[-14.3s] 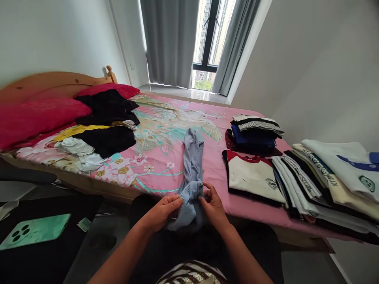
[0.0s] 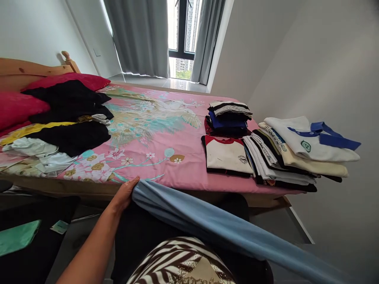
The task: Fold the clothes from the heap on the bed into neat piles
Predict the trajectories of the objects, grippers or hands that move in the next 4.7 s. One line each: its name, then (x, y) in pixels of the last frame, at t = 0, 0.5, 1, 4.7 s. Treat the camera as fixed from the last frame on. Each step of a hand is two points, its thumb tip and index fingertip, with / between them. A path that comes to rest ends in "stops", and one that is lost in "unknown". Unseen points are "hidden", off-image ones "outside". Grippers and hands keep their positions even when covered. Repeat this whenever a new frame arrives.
light blue pants: (219, 223) (242, 225) (182, 192) (183, 180)
left hand: (144, 178)/(143, 184) (158, 194)/(163, 183) (143, 189)/(142, 190) (158, 196)/(166, 188)

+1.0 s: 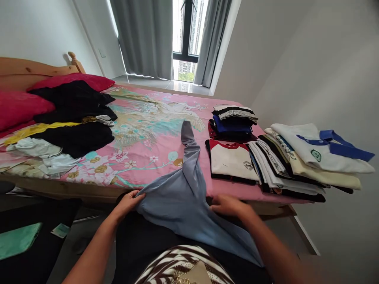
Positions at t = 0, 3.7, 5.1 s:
light blue pants: (187, 199) (191, 189) (198, 188)
left hand: (147, 195)/(145, 195) (164, 205)/(172, 197) (186, 213)/(190, 210)
right hand: (211, 206)/(213, 204) (190, 208)/(185, 198) (190, 220)/(186, 196)

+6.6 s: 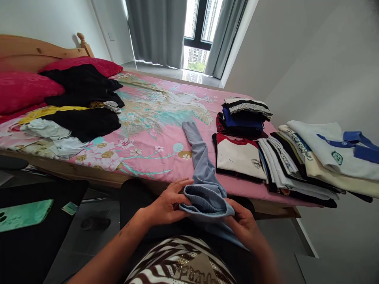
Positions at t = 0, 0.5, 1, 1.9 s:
left hand: (189, 214)/(192, 209) (189, 206)/(191, 201) (189, 210)/(192, 195) (189, 214)/(188, 212)
right hand: (222, 214)/(215, 204) (228, 204)/(223, 191) (230, 200)/(223, 195) (230, 202)/(222, 195)

